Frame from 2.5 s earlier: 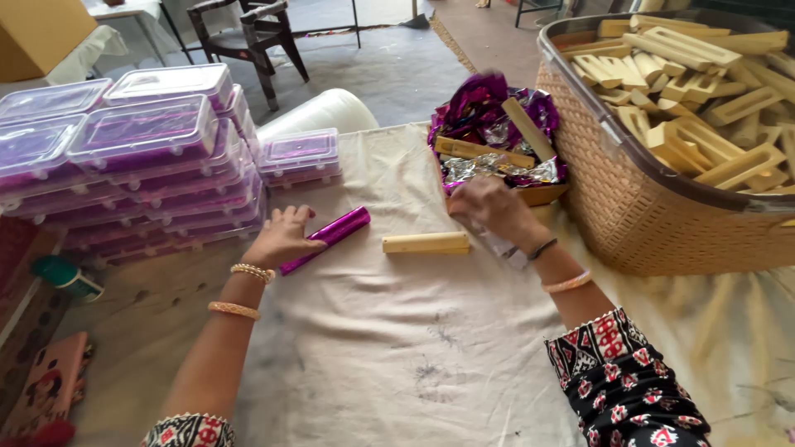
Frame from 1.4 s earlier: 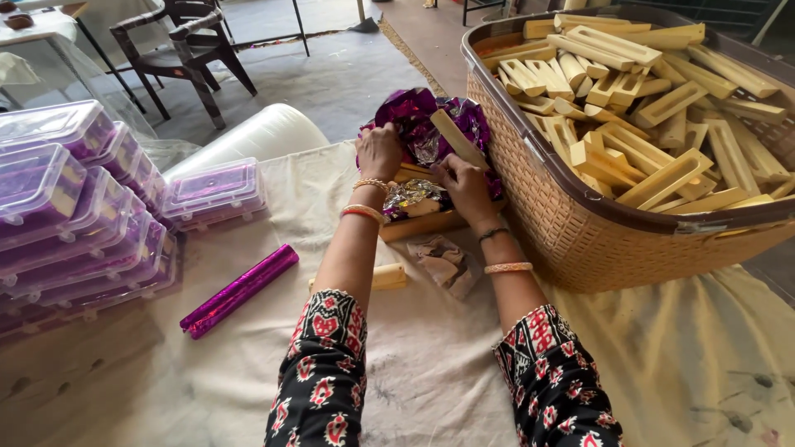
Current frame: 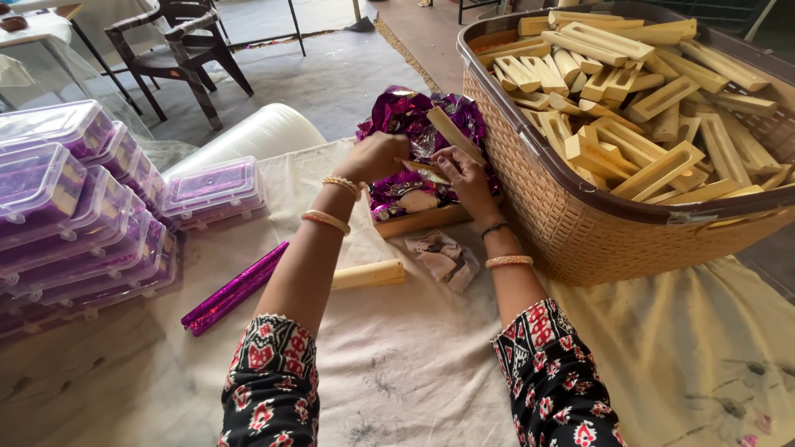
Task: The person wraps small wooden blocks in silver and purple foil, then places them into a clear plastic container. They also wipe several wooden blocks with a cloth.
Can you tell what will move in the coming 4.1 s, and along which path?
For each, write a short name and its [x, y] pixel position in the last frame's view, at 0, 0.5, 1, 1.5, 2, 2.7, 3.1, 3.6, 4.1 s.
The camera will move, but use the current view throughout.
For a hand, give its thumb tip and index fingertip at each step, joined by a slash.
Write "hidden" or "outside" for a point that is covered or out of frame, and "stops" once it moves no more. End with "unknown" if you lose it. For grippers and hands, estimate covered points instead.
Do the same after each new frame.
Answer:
wooden block: [360, 276] [360, 276] [360, 276] [360, 276] [360, 276] [360, 276] [365, 272] [330, 260] [324, 309]
purple and silver foil sheet: [416, 168] [406, 145] [405, 145] [397, 128] [381, 270] [306, 370] [332, 363] [332, 339] [334, 349]
left hand: [403, 171]/[404, 164] [388, 122]/[386, 115] [373, 110]/[372, 104] [340, 105]/[341, 97] [342, 341]/[331, 320] [313, 306]/[318, 286] [333, 334]/[313, 308] [340, 331]/[306, 275] [292, 327]/[307, 284]
right hand: [439, 158]/[433, 161] [447, 157]/[458, 157] [461, 147]/[470, 139] [474, 133]/[478, 127] [368, 183]/[362, 178] [370, 244]/[365, 234] [388, 278]/[388, 256] [359, 279]/[356, 260] [358, 314]/[349, 293]

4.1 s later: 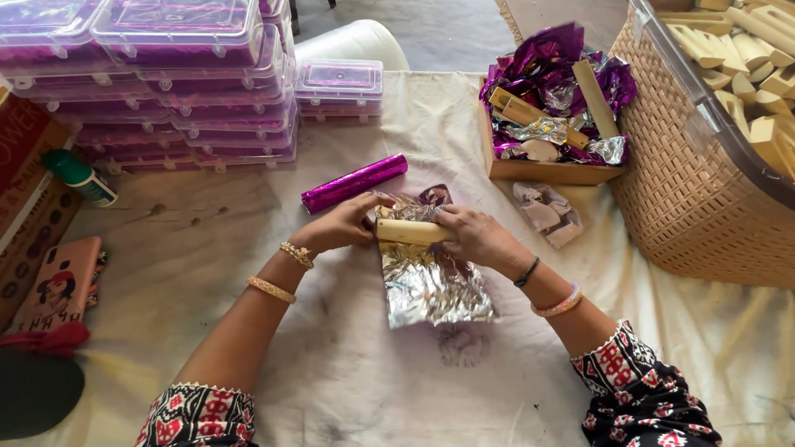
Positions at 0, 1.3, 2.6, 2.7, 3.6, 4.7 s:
purple and silver foil sheet: [430, 267] [435, 240] [430, 268] [431, 267] [431, 269] [432, 260]
left hand: [375, 240]/[397, 205] [397, 230]/[401, 200] [393, 249]/[403, 195] [394, 250]/[403, 193] [397, 250]/[408, 189] [399, 240]/[413, 201]
right hand: [442, 246]/[438, 225] [462, 231]/[454, 208] [434, 237]/[424, 208] [431, 240]/[417, 209] [436, 237]/[422, 212] [460, 204]/[462, 188]

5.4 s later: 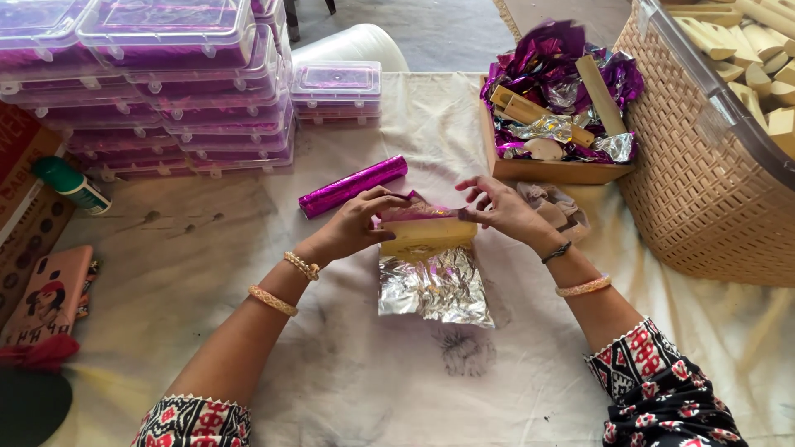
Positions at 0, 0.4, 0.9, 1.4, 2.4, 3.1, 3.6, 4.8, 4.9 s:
purple and silver foil sheet: [432, 267] [433, 269] [431, 259] [428, 270] [432, 262] [435, 253] [433, 265] [430, 215] [430, 214]
left hand: [394, 237]/[411, 205] [392, 237]/[409, 192] [392, 241]/[404, 229] [396, 246]/[401, 239] [387, 245]/[398, 248] [400, 250]/[386, 251] [390, 249]/[386, 252] [394, 219]/[392, 202] [393, 218]/[390, 193]
right hand: [458, 214]/[458, 190] [463, 219]/[459, 212] [468, 229]/[461, 227] [458, 381]/[443, 384] [465, 237]/[461, 219] [468, 240]/[459, 218] [476, 277]/[447, 249] [462, 217]/[464, 209] [462, 215]/[462, 206]

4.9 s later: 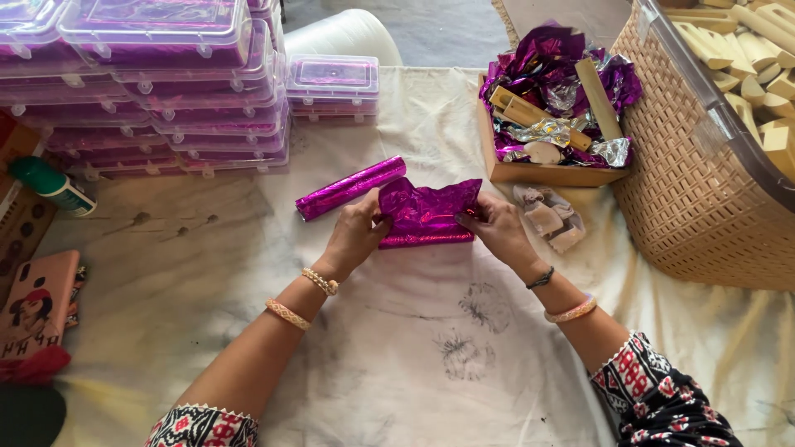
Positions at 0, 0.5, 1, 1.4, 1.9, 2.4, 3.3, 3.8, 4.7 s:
purple and silver foil sheet: [426, 215] [425, 214] [422, 219] [430, 217] [443, 238] [436, 228] [437, 230] [442, 232] [435, 234]
left hand: [388, 218]/[385, 193] [389, 216]/[375, 202] [376, 211]/[379, 197] [415, 241]/[413, 225] [424, 265]/[428, 233] [424, 242]/[410, 218] [414, 249]/[418, 215] [416, 243]/[417, 224] [417, 237]/[412, 225]
right hand: [458, 216]/[458, 207] [461, 218]/[465, 215] [459, 220]/[446, 218] [461, 221]/[451, 216] [458, 257]/[461, 231] [466, 226]/[457, 219] [465, 220]/[461, 217] [471, 226]/[463, 219] [463, 247]/[463, 242]

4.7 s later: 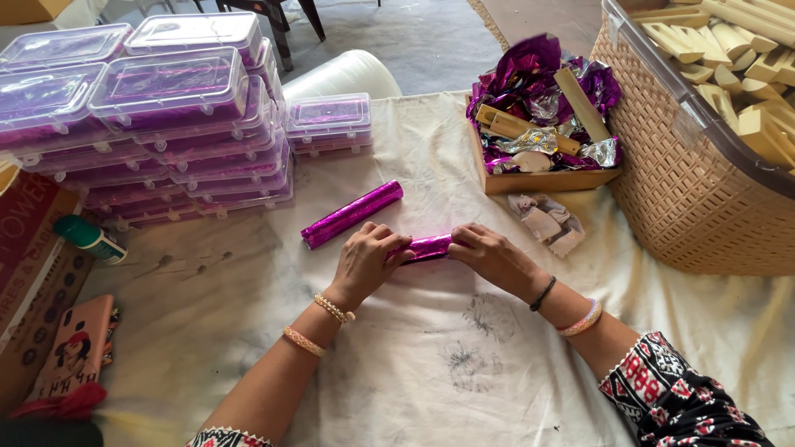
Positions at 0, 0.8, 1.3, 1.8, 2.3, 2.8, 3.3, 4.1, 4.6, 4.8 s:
left hand: [413, 253]/[407, 242] [420, 257]/[426, 236] [417, 255]/[420, 233] [432, 264]/[419, 245] [418, 256]/[416, 246] stops
right hand: [458, 258]/[457, 253] [450, 261]/[444, 252] [449, 263]/[441, 254] [447, 256]/[445, 248] [447, 253]/[447, 242] [460, 247]/[452, 231] [460, 245]/[450, 231] stops

